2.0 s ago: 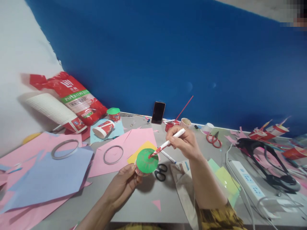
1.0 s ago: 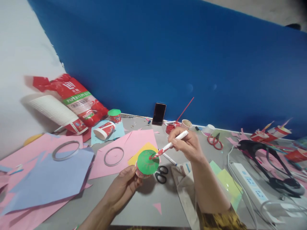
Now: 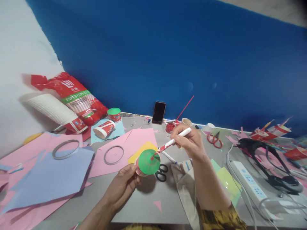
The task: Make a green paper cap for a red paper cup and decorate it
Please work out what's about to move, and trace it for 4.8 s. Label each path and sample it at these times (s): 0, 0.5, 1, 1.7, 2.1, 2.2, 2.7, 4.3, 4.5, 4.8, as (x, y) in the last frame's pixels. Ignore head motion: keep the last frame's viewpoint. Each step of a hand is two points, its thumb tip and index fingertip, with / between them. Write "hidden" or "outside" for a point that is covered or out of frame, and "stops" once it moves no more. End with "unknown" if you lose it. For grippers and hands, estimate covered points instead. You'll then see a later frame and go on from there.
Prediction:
white marker with red tip: (173, 141) (173, 142) (174, 142) (172, 144) (174, 144) (173, 143) (175, 140) (172, 154) stops
left hand: (137, 164)/(140, 172) (137, 165)/(139, 172) (137, 164)/(140, 170) (138, 165)/(140, 171) (138, 164)/(140, 172) (138, 165)/(140, 172) (138, 165)/(139, 170) (135, 167)/(137, 165) unknown
right hand: (174, 136)/(175, 142) (172, 138)/(174, 144) (173, 137)/(174, 143) (171, 139)/(173, 144) (173, 140)/(174, 144) (172, 140)/(174, 144) (175, 137)/(176, 142) (169, 153)/(171, 157) stops

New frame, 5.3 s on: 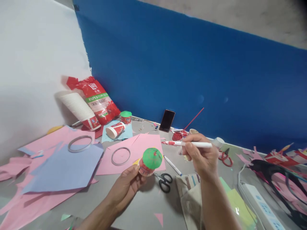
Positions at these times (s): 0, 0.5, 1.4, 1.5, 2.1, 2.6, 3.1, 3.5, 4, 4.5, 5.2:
red paper cup with green cap: (150, 162) (143, 155) (152, 151) (152, 152) (151, 155) (153, 159) (150, 155) (142, 157) (138, 160) (140, 161) (142, 164)
white marker with red tip: (187, 144) (174, 149) (168, 155) (168, 156) (166, 157) (167, 160) (165, 159) (164, 156) (173, 162) stops
left hand: (141, 166)/(142, 170) (140, 166)/(140, 166) (150, 165)/(149, 165) (152, 165)/(150, 164) (155, 172)/(153, 170) (152, 179)/(144, 157) (150, 170)/(150, 160) (141, 168)/(143, 163) (135, 170)/(137, 167) (134, 170)/(138, 171) (135, 172)/(139, 172)
right hand: (185, 142)/(184, 143) (179, 144)/(174, 147) (163, 157)/(164, 153) (162, 158)/(163, 154) (162, 160)/(166, 158) (163, 165)/(167, 161) (162, 162)/(166, 161) (162, 160)/(163, 156) (183, 158)/(175, 159) (176, 156)/(174, 160) (176, 157)/(174, 162)

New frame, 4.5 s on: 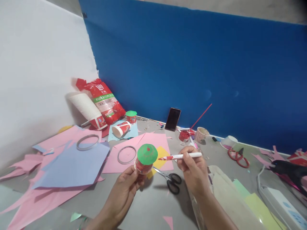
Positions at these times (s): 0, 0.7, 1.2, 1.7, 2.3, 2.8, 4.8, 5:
red paper cup with green cap: (146, 158) (149, 161) (147, 159) (146, 153) (155, 152) (157, 149) (144, 119) (144, 119)
white marker with red tip: (180, 157) (181, 158) (181, 155) (176, 152) (174, 154) (175, 153) (182, 148) (182, 147)
left hand: (140, 167)/(144, 169) (141, 169)/(145, 170) (140, 167)/(143, 168) (143, 165)/(143, 164) (152, 161)/(153, 158) (167, 160)/(159, 147) (147, 120)/(143, 117) (146, 120)/(142, 117)
right hand: (185, 152)/(182, 157) (185, 153)/(182, 159) (186, 149)/(185, 157) (172, 151)/(171, 150) (168, 157)/(171, 155) (170, 155)/(172, 154) (180, 146)/(176, 146) (180, 146)/(176, 147)

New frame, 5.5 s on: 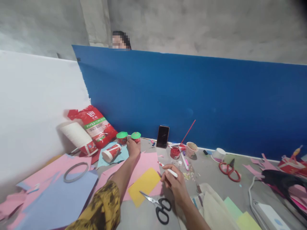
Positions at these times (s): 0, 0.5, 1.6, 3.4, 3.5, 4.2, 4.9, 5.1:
white marker with red tip: (168, 170) (169, 171) (187, 160) (187, 165) (188, 165) (190, 169) stops
left hand: (138, 140)/(133, 137) (144, 146)/(141, 142) (143, 164)/(139, 174) (131, 155)/(133, 162) (122, 152)/(127, 156) outside/(89, 203) (67, 219)/(78, 206) unknown
right hand: (165, 170)/(163, 170) (166, 170)/(164, 169) (186, 162)/(186, 157) (192, 168)/(189, 167) (192, 168)/(190, 167) (195, 167)/(194, 168) stops

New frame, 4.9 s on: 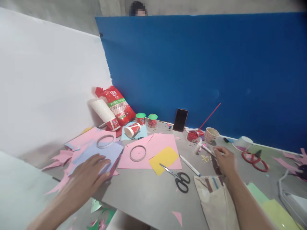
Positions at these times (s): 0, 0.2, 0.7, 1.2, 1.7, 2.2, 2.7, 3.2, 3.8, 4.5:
red paper cup without cap: (133, 130) (133, 130) (133, 130) (170, 142) (188, 157) (160, 134) (161, 137) (161, 139) (165, 144) (167, 146)
white pen with blue end: (190, 165) (190, 165) (190, 165) (190, 165) (190, 165) (190, 165) (190, 152) (192, 145) (192, 150) (189, 154)
right hand: (215, 149)/(213, 150) (215, 149)/(213, 150) (215, 148)/(212, 149) (202, 149)/(197, 141) (190, 152)/(187, 145) (188, 162)/(191, 161) (189, 153)/(186, 152) (191, 143)/(188, 143) (192, 147)/(189, 149) (186, 152)/(185, 153)

